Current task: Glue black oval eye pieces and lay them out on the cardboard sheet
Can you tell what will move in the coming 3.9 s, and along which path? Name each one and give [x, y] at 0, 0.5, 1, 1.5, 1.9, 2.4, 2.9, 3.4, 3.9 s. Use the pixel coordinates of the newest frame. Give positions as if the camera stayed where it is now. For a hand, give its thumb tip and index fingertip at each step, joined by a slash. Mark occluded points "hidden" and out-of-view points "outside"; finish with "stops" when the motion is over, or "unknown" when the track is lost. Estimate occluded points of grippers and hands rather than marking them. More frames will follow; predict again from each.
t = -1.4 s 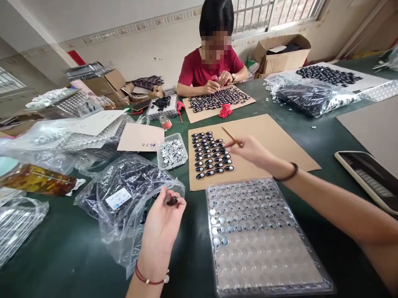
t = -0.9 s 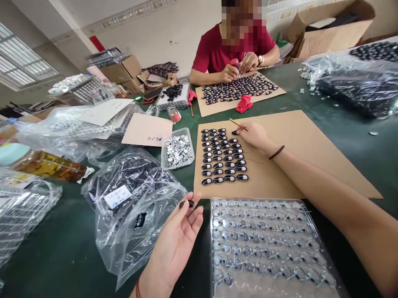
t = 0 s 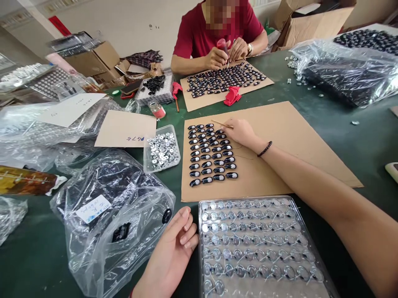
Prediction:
wooden pick-up stick with yellow tip: [223, 124] [269, 254] outside hidden outside outside outside outside [276, 285]
black oval eye piece: hidden hidden hidden [205, 288] [189, 256] [231, 271] [234, 276] [232, 288] outside
left hand: [188, 212]/[187, 217] [189, 229]/[195, 223] [212, 282]/[215, 276] [225, 290]/[227, 263] [212, 257]/[212, 249] [248, 295]/[244, 262] [249, 295]/[248, 265] outside/[252, 283] outside/[261, 294]
right hand: [223, 125]/[223, 130] [244, 265]/[233, 260] outside outside outside outside outside outside outside

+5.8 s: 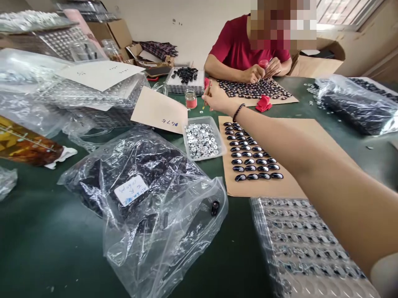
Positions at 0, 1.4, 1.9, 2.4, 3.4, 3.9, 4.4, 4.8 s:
wooden pick-up stick with yellow tip: [206, 95] [161, 125] [154, 125] [220, 212] outside outside outside outside
right hand: [204, 96]/[205, 99] [159, 121]/[159, 126] [154, 128]/[152, 130] [199, 194]/[208, 219] outside outside outside outside

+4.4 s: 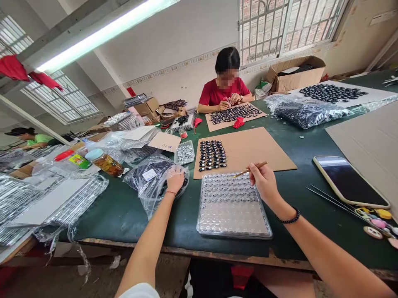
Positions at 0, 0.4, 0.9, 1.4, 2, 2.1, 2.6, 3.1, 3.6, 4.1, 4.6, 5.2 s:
wooden pick-up stick with yellow tip: [250, 170] [247, 174] [244, 176] [243, 178] [245, 175] [245, 176] [218, 185] [233, 173] [243, 176] [252, 170] [240, 185] [238, 190]
black oval eye piece: hidden hidden hidden hidden hidden hidden hidden [196, 187] [211, 185] [195, 177] [215, 185] [222, 188]
left hand: [181, 171]/[178, 167] [188, 180]/[185, 179] [183, 179]/[183, 179] [186, 182]/[186, 178] [176, 175]/[178, 173] [174, 173]/[175, 172] [170, 172]/[171, 171] [204, 174]/[207, 178] [223, 184]/[225, 182] [200, 162]/[202, 165] [223, 186]/[225, 185] [227, 193]/[229, 187]
right hand: [251, 164]/[247, 169] [246, 169]/[244, 175] [243, 173]/[242, 178] [243, 174]/[241, 179] [246, 170]/[242, 175] [246, 169]/[242, 176] [214, 180]/[216, 189] [225, 173]/[227, 180] [235, 175]/[235, 180] [247, 165]/[245, 171] [233, 185]/[233, 188] [229, 190]/[231, 192]

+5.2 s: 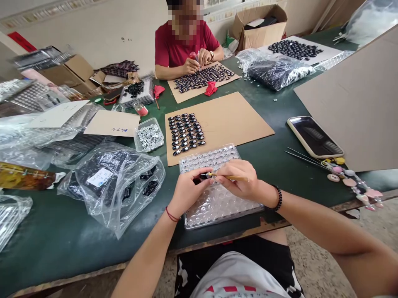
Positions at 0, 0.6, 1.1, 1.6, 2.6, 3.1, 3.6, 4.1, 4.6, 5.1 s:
wooden pick-up stick with yellow tip: [228, 176] [229, 182] [226, 161] [221, 161] [223, 163] [226, 160] [224, 158] [222, 160] [232, 144] [212, 131]
black oval eye piece: [205, 175] [203, 176] [202, 181] [204, 175] [208, 173] [207, 170] [207, 168] [209, 175] [213, 158] [207, 141]
black oval eye piece: hidden hidden hidden [195, 185] [188, 184] [191, 182] [185, 177] [183, 178] stops
left hand: [213, 180]/[213, 172] [211, 178]/[211, 171] [212, 181]/[215, 179] [210, 179]/[211, 169] [204, 176]/[204, 176] [207, 175]/[204, 173] [200, 169]/[198, 170] [205, 178]/[208, 174] [191, 165]/[192, 169] [183, 169]/[181, 161]
right hand: [217, 179]/[219, 180] [216, 182]/[217, 184] [220, 153]/[225, 168] [207, 173]/[207, 172] [209, 176]/[213, 173] [213, 172]/[214, 169] [213, 171]/[215, 168] [209, 175]/[211, 172] [217, 160]/[219, 155] [212, 139]/[209, 140]

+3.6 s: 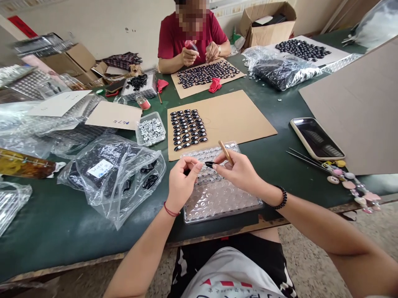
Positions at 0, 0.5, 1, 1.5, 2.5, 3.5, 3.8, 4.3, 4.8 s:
wooden pick-up stick with yellow tip: [227, 155] [225, 156] [236, 141] [215, 128] [273, 117] [230, 163] [226, 173] [234, 164] [243, 151]
black oval eye piece: [210, 164] [212, 170] [217, 154] [210, 138] stops
black oval eye piece: [187, 171] [185, 172] [183, 173] [182, 173] [179, 171] [189, 172] [188, 171] [186, 170] [175, 167]
left hand: [202, 164]/[200, 165] [207, 173]/[210, 170] [194, 160]/[194, 163] [185, 164]/[183, 156] [184, 155]/[185, 155] [201, 165]/[201, 158] [206, 170]/[208, 166] [196, 163]/[196, 170] [187, 157]/[192, 156]
right hand: [215, 167]/[217, 164] [211, 170]/[213, 168] [220, 156]/[221, 152] [214, 136]/[211, 137] [263, 115]/[243, 132] [221, 168]/[218, 169] [216, 178]/[213, 177] [222, 166]/[218, 168] [239, 151]/[233, 157]

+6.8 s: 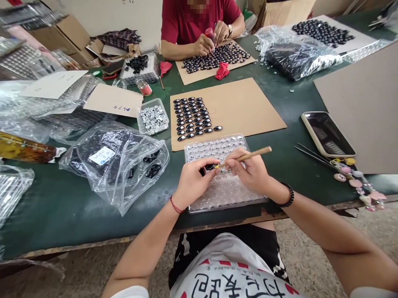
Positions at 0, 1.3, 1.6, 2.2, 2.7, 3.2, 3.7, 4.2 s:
wooden pick-up stick with yellow tip: [243, 157] [241, 145] [234, 100] [221, 113] [219, 112] [262, 134] [252, 140] [232, 163]
black oval eye piece: [210, 167] [209, 170] [208, 110] [210, 119] [214, 122] stops
black oval eye piece: [203, 171] [199, 174] [184, 169] [184, 167] [185, 169] [193, 181] [195, 186] [203, 169]
left hand: [219, 170]/[220, 164] [220, 171]/[217, 155] [189, 158]/[184, 152] [188, 148]/[191, 147] [189, 152]/[186, 147] [203, 158]/[200, 151] [204, 154]/[208, 158] [215, 164]/[220, 163]
right hand: [229, 159]/[228, 163] [221, 162]/[219, 160] [221, 113]/[221, 112] [216, 119]/[218, 120] [215, 118]/[219, 120] [250, 131]/[242, 135] [236, 147]/[237, 153] [218, 166]/[218, 168]

